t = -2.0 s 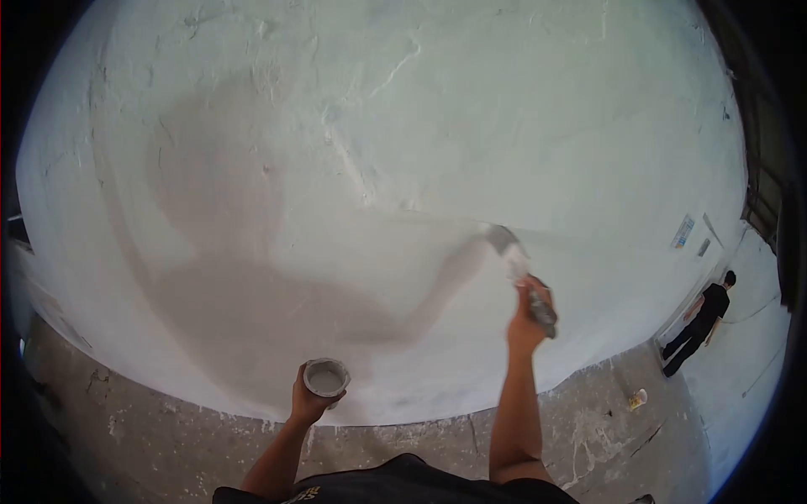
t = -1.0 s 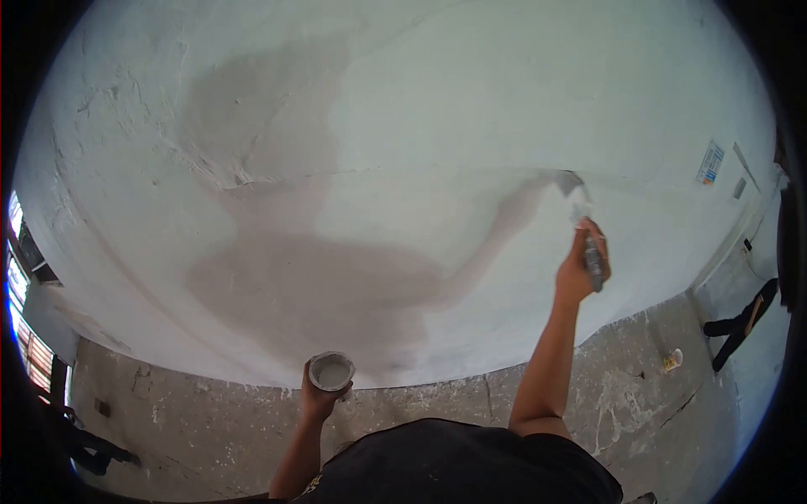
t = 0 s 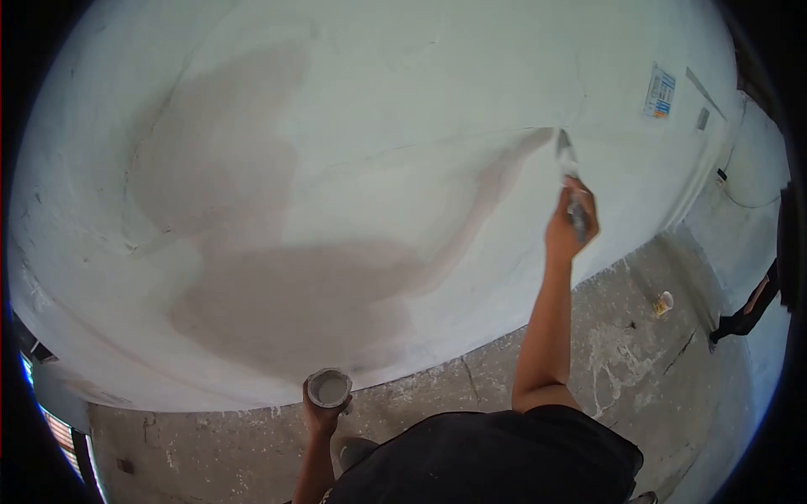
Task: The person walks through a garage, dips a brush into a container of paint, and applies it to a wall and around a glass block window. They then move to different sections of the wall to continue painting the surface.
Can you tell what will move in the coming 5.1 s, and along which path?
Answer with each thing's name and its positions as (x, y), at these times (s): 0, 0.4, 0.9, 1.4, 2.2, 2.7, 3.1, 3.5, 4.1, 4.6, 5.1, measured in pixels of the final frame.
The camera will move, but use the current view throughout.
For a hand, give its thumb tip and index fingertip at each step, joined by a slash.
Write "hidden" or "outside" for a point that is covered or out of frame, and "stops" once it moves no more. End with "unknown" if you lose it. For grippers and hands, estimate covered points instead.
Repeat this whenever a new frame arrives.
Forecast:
gray-handled paintbrush: (571, 183) (442, 216) (592, 173) (618, 171) (555, 185) (618, 163) (628, 158) (633, 146) (670, 148) (545, 367) (459, 488)
small round container of gray paint: (329, 389) (382, 371) (460, 330) (525, 312) (513, 315) (523, 312) (540, 338) (535, 390) (527, 413) (471, 458) outside
left hand: (353, 398)/(324, 377) (402, 384)/(378, 358) (476, 346)/(455, 316) (536, 328)/(520, 295) (526, 321)/(502, 297) (543, 322)/(513, 302) (560, 345)/(526, 329) (555, 389)/(525, 383) (548, 416)/(513, 410) (493, 459)/(448, 455) (454, 503)/outside
right hand: (563, 187)/(562, 181) (452, 235)/(449, 228) (584, 191)/(587, 182) (609, 183)/(609, 177) (563, 209)/(564, 209) (620, 172)/(620, 172) (626, 168)/(631, 165) (628, 169)/(633, 164) (667, 153)/(667, 151) (557, 366)/(561, 363) (462, 483)/(459, 482)

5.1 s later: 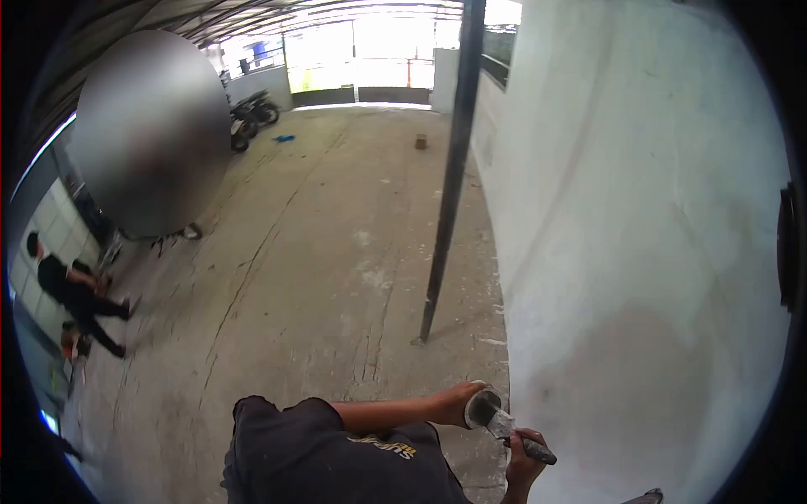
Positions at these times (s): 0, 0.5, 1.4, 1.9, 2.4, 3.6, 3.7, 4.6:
gray-handled paintbrush: (512, 435) (551, 438) (550, 453) (693, 417) (678, 406) (695, 470) (697, 407) (628, 298)
small round container of gray paint: (482, 408) (507, 409) (527, 398) (539, 383) (575, 398) (498, 369) (497, 368) (517, 310)
left hand: (478, 428)/(494, 392) (501, 433)/(514, 398) (517, 415)/(539, 388) (525, 398)/(550, 378) (561, 411)/(586, 393) (488, 388)/(506, 364) (486, 386)/(504, 362) (505, 323)/(524, 308)
right hand: (516, 438)/(520, 436) (566, 437)/(568, 436) (557, 455)/(557, 455) (689, 429)/(693, 428) (663, 418)/(673, 409) (693, 462)/(696, 460) (677, 410)/(684, 401) (616, 303)/(621, 296)

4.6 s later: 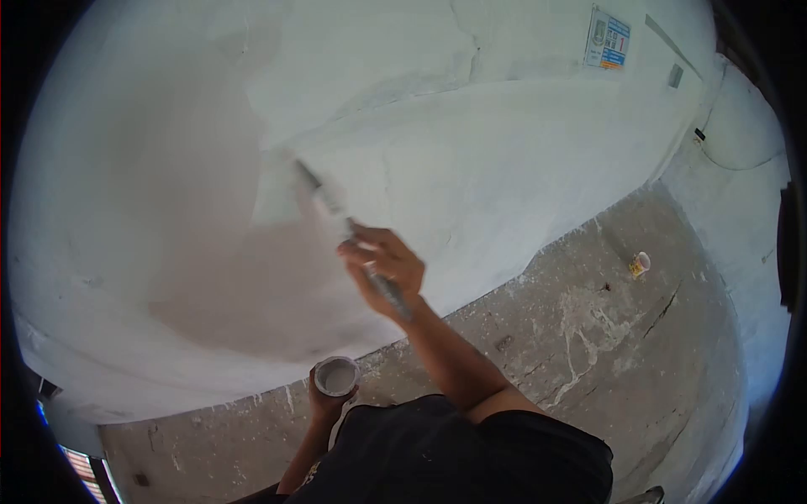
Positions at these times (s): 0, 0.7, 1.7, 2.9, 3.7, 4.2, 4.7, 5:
gray-handled paintbrush: (349, 231) (295, 260) (404, 153) (294, 192) (421, 220) (222, 266) (303, 251) (510, 145)
small round container of gray paint: (335, 377) (362, 382) (327, 383) (267, 403) (258, 411) (266, 405) (309, 388) (357, 372)
left hand: (359, 388)/(329, 366) (385, 388)/(350, 374) (350, 389)/(312, 377) (284, 410)/(257, 394) (278, 419)/(251, 400) (283, 414)/(258, 393) (329, 398)/(302, 377) (385, 383)/(353, 357)
right hand: (353, 250)/(350, 244) (311, 281)/(298, 274) (394, 168)/(385, 160) (288, 199)/(286, 196) (409, 223)/(407, 223) (228, 282)/(225, 280) (310, 264)/(306, 252) (504, 156)/(500, 156)

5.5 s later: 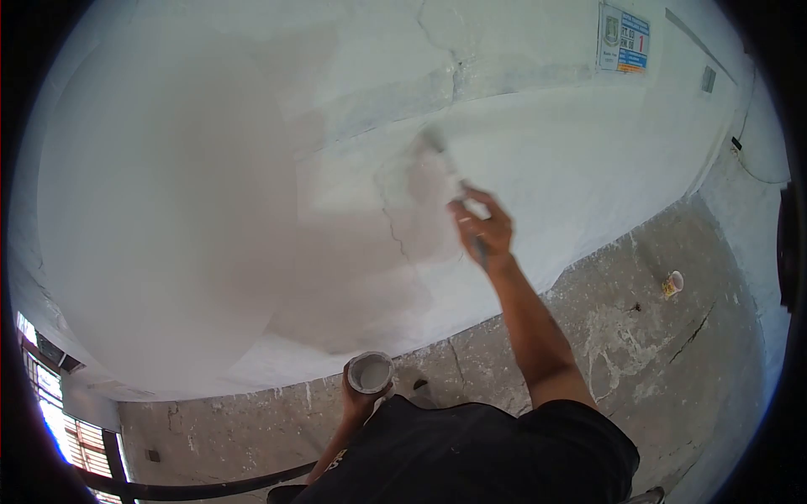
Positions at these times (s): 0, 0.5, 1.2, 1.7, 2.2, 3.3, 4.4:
gray-handled paintbrush: (459, 195) (587, 151) (727, 277) (662, 492) hidden hidden hidden
small round container of gray paint: (369, 373) (440, 312) (567, 275) (667, 278) (743, 339) hidden hidden
left hand: (392, 386)/(366, 361) (457, 329)/(436, 298) (570, 296)/(567, 266) (666, 293)/(669, 269) (740, 351)/(745, 333) unknown
right hand: (452, 216)/(458, 194) (574, 163)/(574, 164) (728, 288)/(728, 286) (660, 499)/(662, 494) unknown

